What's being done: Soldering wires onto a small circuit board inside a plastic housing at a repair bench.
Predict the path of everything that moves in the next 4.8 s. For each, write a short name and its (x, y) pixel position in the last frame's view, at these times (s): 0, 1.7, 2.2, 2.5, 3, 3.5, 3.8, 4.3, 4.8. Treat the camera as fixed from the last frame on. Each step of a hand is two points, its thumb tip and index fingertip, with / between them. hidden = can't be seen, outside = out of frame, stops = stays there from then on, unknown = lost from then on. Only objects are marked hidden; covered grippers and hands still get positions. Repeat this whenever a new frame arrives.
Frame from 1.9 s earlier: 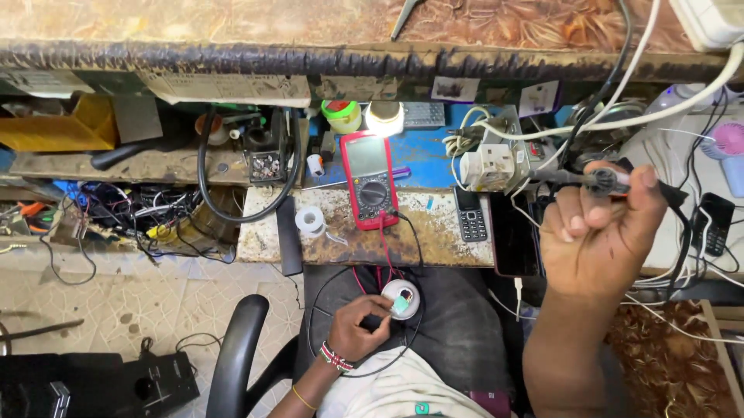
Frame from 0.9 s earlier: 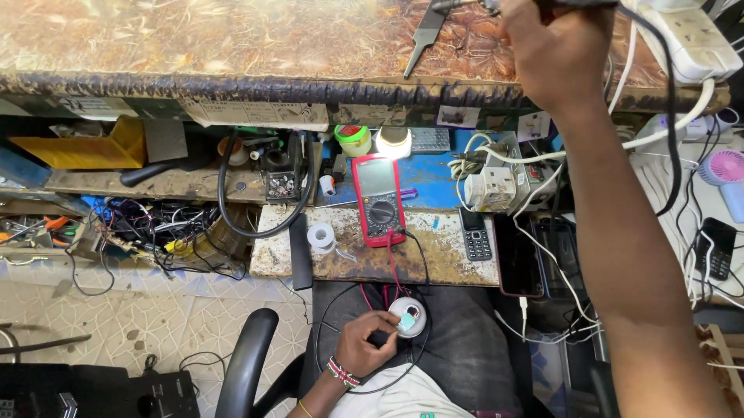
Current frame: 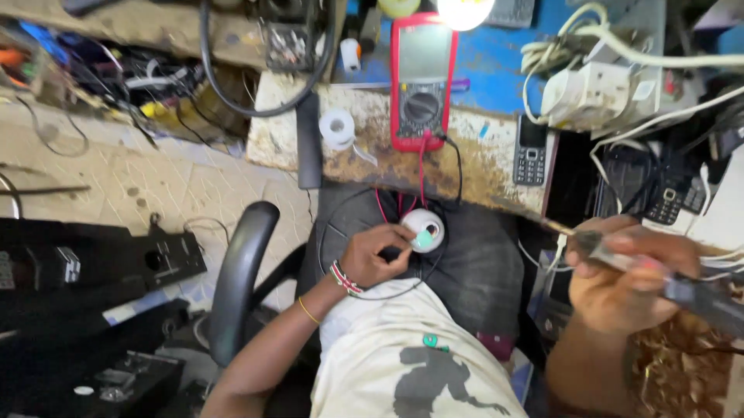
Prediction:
soldering iron: (610, 253) hidden hidden hidden (444, 207) (383, 233) stops
round white plastic housing: (423, 228) (406, 222) (407, 218) stops

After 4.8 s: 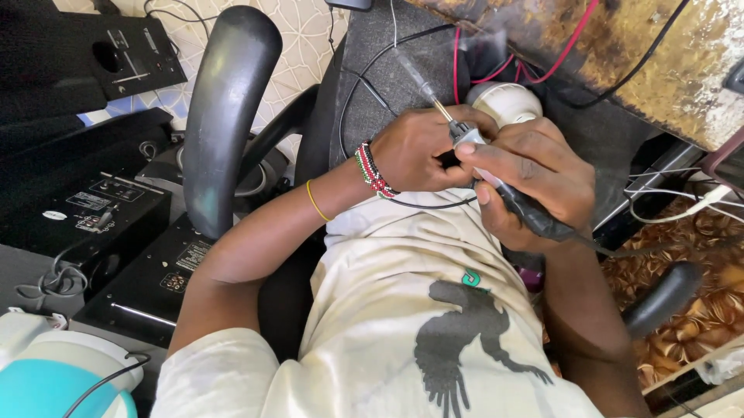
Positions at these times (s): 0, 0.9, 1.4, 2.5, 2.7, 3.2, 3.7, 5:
soldering iron: (467, 139) outside outside (626, 222) (600, 222) (592, 215) (591, 214) (598, 211)
round white plastic housing: (508, 107) (519, 113) (522, 123) (526, 111) (523, 107) (516, 112) stops
thin black cable: (436, 207) (442, 208) (436, 214) (454, 205) (451, 199) stops
left hand: (478, 158)/(492, 156) (485, 152)/(484, 155) (489, 158)/(483, 159) (494, 151)/(489, 153) (493, 146)/(488, 152) stops
right hand: (483, 185)/(468, 151) outside outside (653, 248)/(638, 233) (628, 237)/(615, 228) (612, 226)/(611, 213) (614, 224)/(612, 213) (623, 217)/(620, 209)

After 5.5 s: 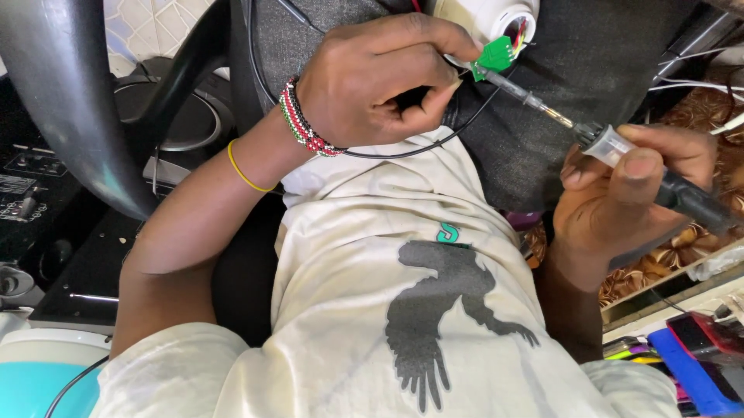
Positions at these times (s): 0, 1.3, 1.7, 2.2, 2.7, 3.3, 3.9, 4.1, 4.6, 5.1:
right hand: (641, 158)/(636, 139) (645, 157)/(637, 138) (644, 155)/(635, 137) (647, 153)/(641, 139) (644, 155)/(636, 137) (645, 153)/(637, 137) (651, 152)/(639, 139) (650, 151)/(636, 138) (651, 152)/(637, 138) (657, 155)/(646, 138)

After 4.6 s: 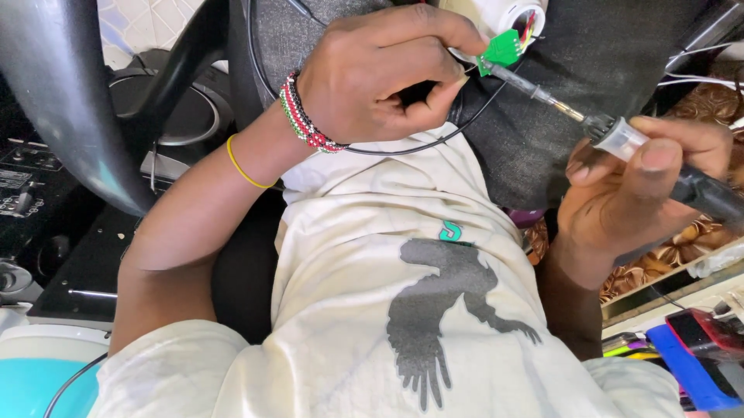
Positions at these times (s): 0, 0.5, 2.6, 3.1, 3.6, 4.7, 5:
soldering iron: (621, 138) (627, 140) (672, 161) outside hidden hidden hidden
small green circuit board: (502, 49) (502, 49) (496, 10) stops
thin black cable: (401, 152) (401, 152) (401, 164) (388, 146) (357, 159) (355, 153) (374, 150)
thin pale wire: hidden hidden hidden (387, 36) (386, 45) (394, 27) (400, 24)
left hand: (457, 66)/(448, 83) (458, 66)/(449, 83) (414, 82)/(406, 72) (361, 52)/(340, 55) (339, 61)/(321, 75) (330, 57)/(336, 53) (336, 46)/(344, 43)
right hand: (662, 149)/(646, 134) (667, 151)/(655, 134) (724, 183)/(702, 144) outside unknown

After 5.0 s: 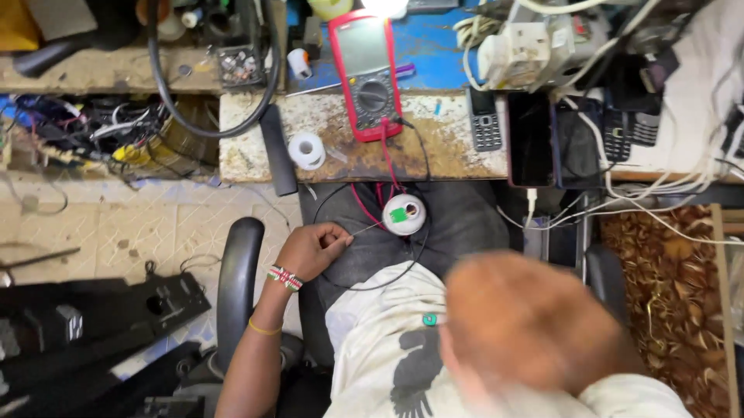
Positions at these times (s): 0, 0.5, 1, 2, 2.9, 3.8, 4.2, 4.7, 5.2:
thin black cable: (374, 287) (384, 292) (388, 293) (360, 293) (355, 295) (351, 293) (366, 291) (360, 290) (404, 260)
thin pale wire: (366, 229) (362, 227) (359, 228) (340, 224) (334, 230) (342, 234) (346, 236) (332, 226) (334, 227)
small metal scalpel blade: (337, 154) (337, 154) (370, 175) (340, 235) (330, 239) (354, 261) (366, 232) (368, 236) hidden
left hand: (343, 243)/(347, 242) (347, 247)/(348, 245) (349, 245)/(346, 241) (323, 240)/(315, 239) (319, 240)/(316, 244) (314, 226)/(312, 229) (340, 236)/(340, 232) (330, 230)/(335, 229) (333, 231)/(335, 229)
right hand: (394, 181)/(379, 165) (341, 186)/(335, 169) (374, 172)/(375, 170) (343, 241)/(352, 236) (335, 246)/(343, 240) (359, 265)/(355, 259) (355, 252)/(355, 245) (350, 263)/(352, 245) (335, 283)/(338, 283)

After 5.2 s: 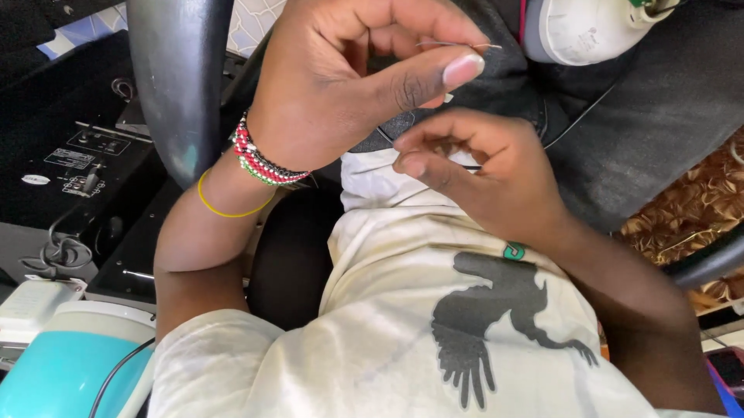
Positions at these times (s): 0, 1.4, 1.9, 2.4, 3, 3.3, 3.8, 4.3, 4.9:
thin pale wire: (477, 45) (533, 195) (530, 195) (539, 179) (531, 174) (532, 144) hidden hidden hidden
small metal scalpel blade: hidden (625, 175) (622, 182) (728, 141) (629, 108) (592, 96) hidden hidden hidden
left hand: (471, 65)/(474, 49) (524, 208)/(531, 189) (528, 194)/(522, 188) (524, 191)/(515, 184) (510, 167)/(513, 141) (521, 188)/(509, 169) (502, 100)/(486, 98) (490, 59)/(475, 65) (508, 32)/(482, 46)
right hand: (405, 160)/(404, 149) (542, 189)/(558, 177) (534, 191)/(552, 185) (562, 183)/(624, 142) (546, 212)/(547, 190) (536, 143)/(531, 117) outside unknown

